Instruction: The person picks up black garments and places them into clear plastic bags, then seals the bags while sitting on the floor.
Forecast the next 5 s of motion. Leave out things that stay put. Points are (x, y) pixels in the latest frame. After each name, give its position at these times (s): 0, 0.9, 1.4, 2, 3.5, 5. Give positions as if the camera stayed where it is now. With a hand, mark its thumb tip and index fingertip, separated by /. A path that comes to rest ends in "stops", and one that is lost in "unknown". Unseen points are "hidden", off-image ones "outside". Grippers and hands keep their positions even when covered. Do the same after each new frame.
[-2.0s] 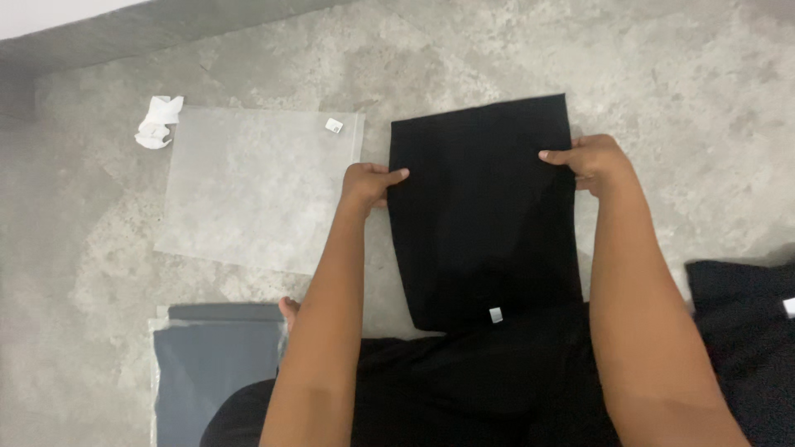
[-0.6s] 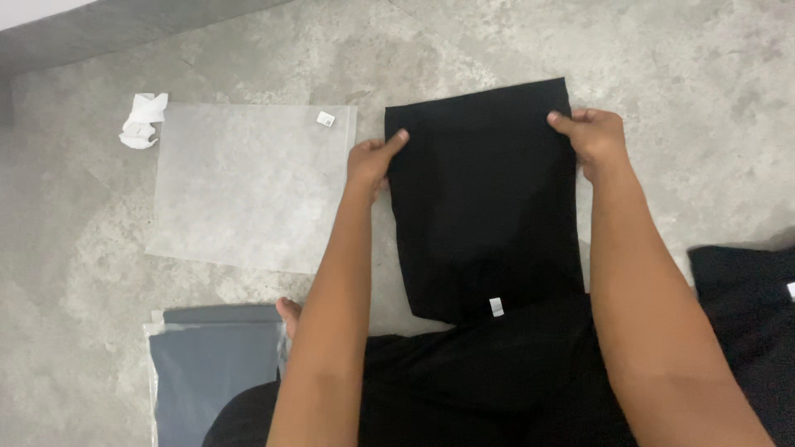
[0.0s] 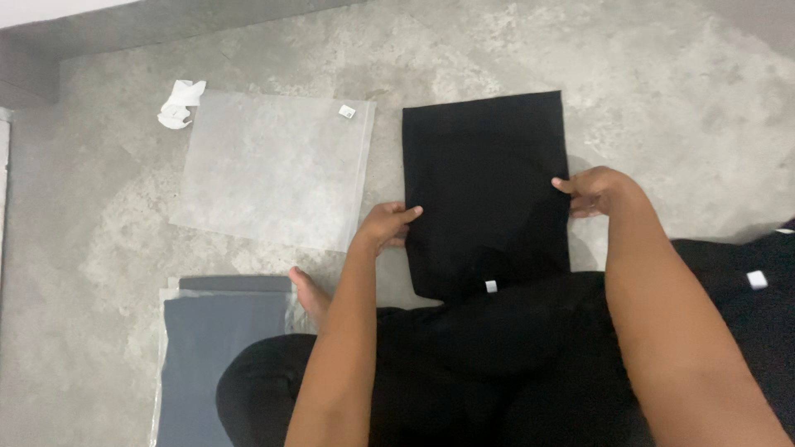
folded black garment: (487, 196) (493, 173) (504, 170) (503, 177) (486, 192) (517, 214)
left hand: (420, 210)/(412, 211) (460, 292)/(449, 285) (457, 219)/(440, 186) (443, 184)/(431, 155) (386, 218)/(375, 223) (376, 206)/(371, 199)
right hand: (552, 184)/(571, 185) (572, 168)/(610, 153) (516, 242)/(567, 216) (541, 205)/(591, 193) (464, 125)/(474, 105) (442, 197)/(433, 183)

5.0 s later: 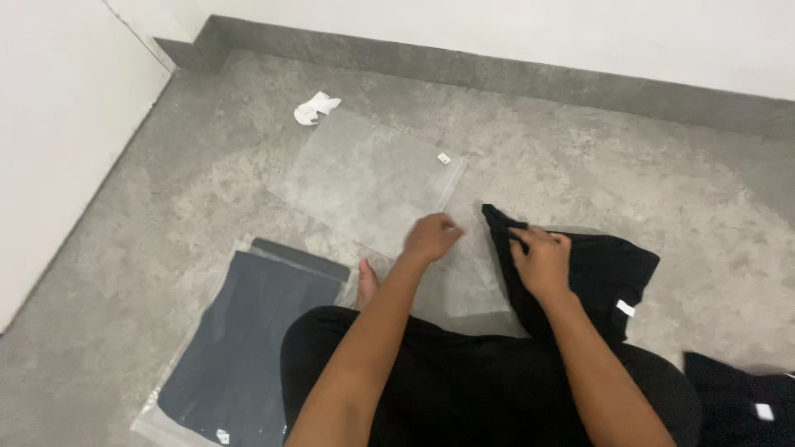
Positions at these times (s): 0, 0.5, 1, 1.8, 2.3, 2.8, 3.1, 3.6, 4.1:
folded black garment: (574, 276) (585, 279) (581, 282) (574, 282) (556, 273) (549, 268) (544, 271) (545, 268) (546, 261)
clear plastic zip bag: (369, 184) (406, 181) (422, 180) (450, 187) (442, 185) (431, 192) (430, 193) (426, 194) (426, 186)
left hand: (462, 231)/(454, 226) (442, 249)/(441, 246) (457, 251)/(446, 241) (485, 240)/(474, 242) (479, 248)/(468, 249) (482, 257)/(471, 257) (478, 258)/(470, 255) (480, 264)/(471, 261) (458, 268)/(447, 262)
right hand: (514, 243)/(510, 230) (526, 238)/(522, 227) (514, 244)/(511, 234) (487, 253)/(484, 238) (504, 237)/(508, 240) (484, 238)/(491, 212) (476, 240)/(480, 213) (471, 228)/(479, 201) (470, 288)/(473, 277)

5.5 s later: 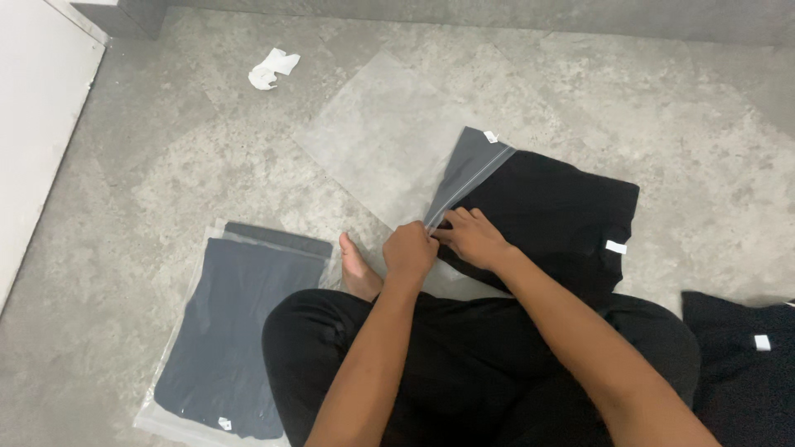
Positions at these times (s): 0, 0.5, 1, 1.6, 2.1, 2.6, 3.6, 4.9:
folded black garment: (534, 217) (531, 216) (524, 209) (526, 213) (516, 210) (484, 204) (508, 217) (513, 226)
clear plastic zip bag: (404, 147) (398, 146) (398, 146) (400, 149) (395, 144) (403, 109) (469, 109) (498, 160)
left hand: (425, 239)/(423, 245) (430, 236)/(429, 242) (420, 231)/(424, 256) (419, 237)/(417, 246) (417, 226)/(409, 237) (399, 178)/(389, 187) (423, 196)/(420, 198) (437, 247)/(436, 248)
right hand: (451, 243)/(439, 236) (438, 223)/(441, 220) (441, 232)/(443, 223) (437, 245)/(439, 238) (449, 237)/(442, 225) (549, 189)/(565, 182) (565, 163)/(565, 164) (588, 227)/(597, 231)

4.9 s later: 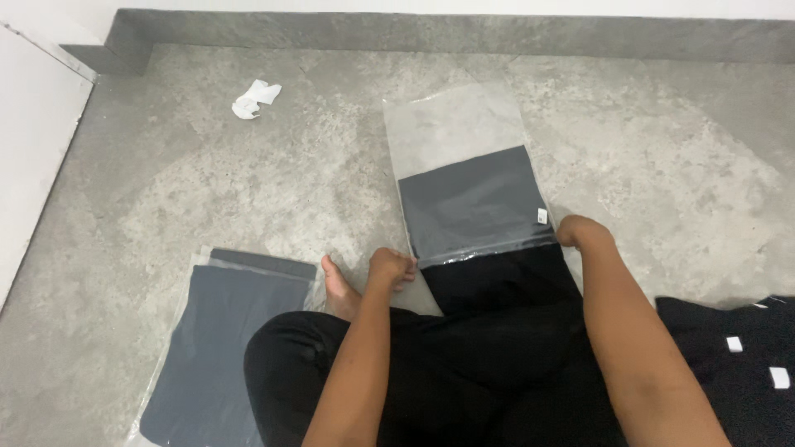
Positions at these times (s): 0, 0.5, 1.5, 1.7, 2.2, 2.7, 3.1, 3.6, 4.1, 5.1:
folded black garment: (487, 238) (490, 237) (484, 205) (478, 198) (476, 164) (476, 162) (473, 170) (472, 177) stops
clear plastic zip bag: (468, 176) (484, 215) (483, 184) (476, 187) (477, 170) (477, 169) (472, 175) (471, 182) stops
left hand: (413, 263)/(413, 264) (430, 308)/(423, 307) (418, 253)/(418, 253) (423, 263)/(417, 260) (420, 244)/(418, 243) (412, 235)/(410, 230) (417, 243)/(405, 255) (497, 253)/(491, 261) (514, 269)/(511, 273) (515, 268)/(511, 273)
right hand: (559, 236)/(570, 240) (588, 287)/(593, 288) (564, 247)/(566, 250) (561, 254)/(560, 255) (556, 236)/(560, 233) (555, 235)/(561, 230) (540, 247)/(540, 250) (526, 274)/(522, 278) (525, 277)/(528, 284) (517, 273)/(523, 281)

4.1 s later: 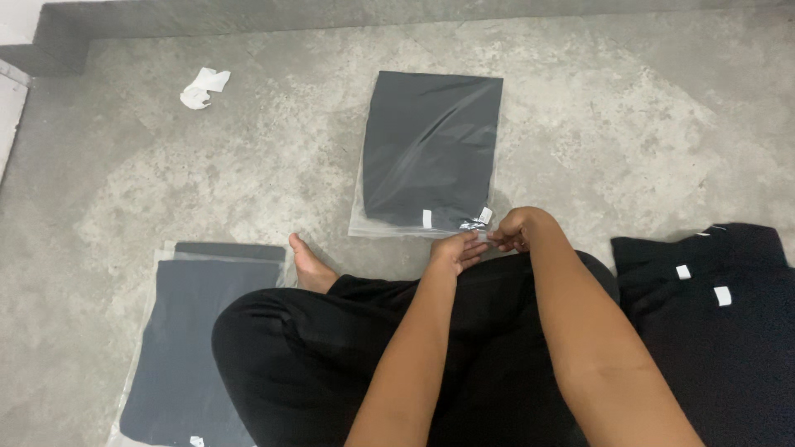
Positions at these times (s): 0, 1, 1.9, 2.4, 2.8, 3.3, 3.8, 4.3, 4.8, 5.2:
left hand: (477, 231)/(476, 236) (480, 231)/(477, 237) (482, 232)/(483, 235) (473, 230)/(473, 231) (465, 222)/(463, 227) (462, 225)/(461, 230) stops
right hand: (491, 239)/(494, 246) (484, 238)/(491, 244) (488, 245)/(485, 249) (483, 232)/(486, 237) (474, 216)/(472, 222) (474, 222)/(475, 227) (464, 227)/(468, 229) (460, 223)/(464, 228) stops

